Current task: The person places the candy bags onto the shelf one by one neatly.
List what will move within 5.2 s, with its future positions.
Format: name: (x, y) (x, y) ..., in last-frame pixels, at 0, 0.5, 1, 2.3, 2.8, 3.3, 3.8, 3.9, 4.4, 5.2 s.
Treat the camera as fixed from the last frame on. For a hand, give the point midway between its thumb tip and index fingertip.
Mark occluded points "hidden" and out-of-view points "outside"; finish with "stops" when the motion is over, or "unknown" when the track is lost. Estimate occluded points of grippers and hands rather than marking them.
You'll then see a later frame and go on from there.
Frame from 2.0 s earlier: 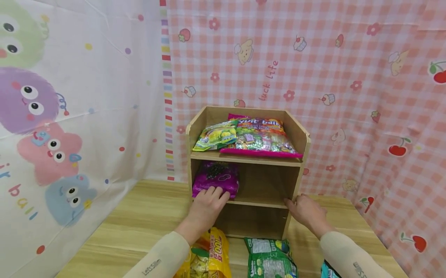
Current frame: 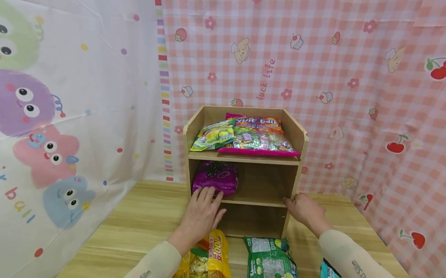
left hand: (223, 197) (223, 196) (224, 195) (207, 196) (192, 191) (188, 180) (188, 184) (189, 185) (191, 190) (192, 191)

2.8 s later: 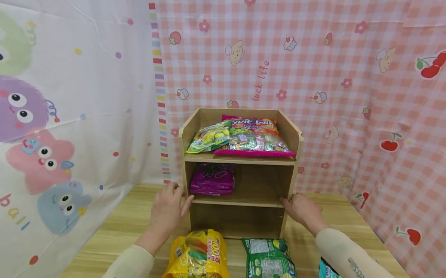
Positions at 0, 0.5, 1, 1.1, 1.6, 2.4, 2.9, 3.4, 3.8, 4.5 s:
left hand: (188, 193) (185, 182) (185, 186) (186, 187) (188, 192) (189, 194) (187, 183) (188, 176) stops

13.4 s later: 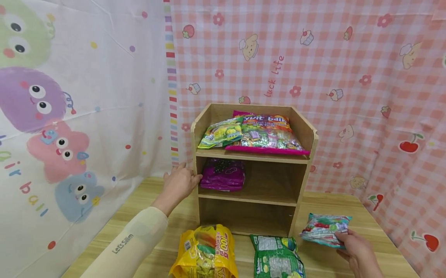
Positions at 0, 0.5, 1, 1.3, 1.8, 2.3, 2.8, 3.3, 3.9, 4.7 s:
teal Fox's mint candy bag: hidden (327, 225) (329, 209) (333, 200) (333, 196) (302, 202) (277, 198) (270, 196) (270, 195) (271, 188)

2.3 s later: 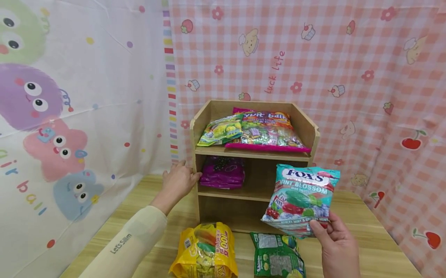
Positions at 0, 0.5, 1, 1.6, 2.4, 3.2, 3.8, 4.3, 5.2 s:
teal Fox's mint candy bag: (302, 200) (278, 196) (270, 194) (270, 194) (271, 186) (272, 183) (272, 181) stops
right hand: (308, 208) (286, 198) (281, 195) (276, 204) (270, 196) (259, 201) (254, 203) (257, 203) (260, 202)

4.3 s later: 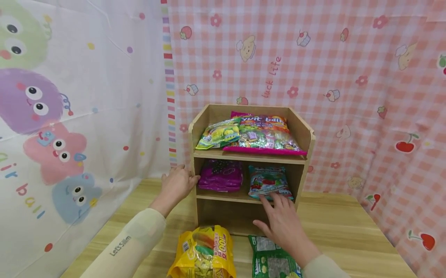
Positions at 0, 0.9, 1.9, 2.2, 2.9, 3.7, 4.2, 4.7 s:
right hand: (255, 205) (258, 204) (259, 204) (259, 204) (261, 206) (258, 220) (259, 244) (261, 261)

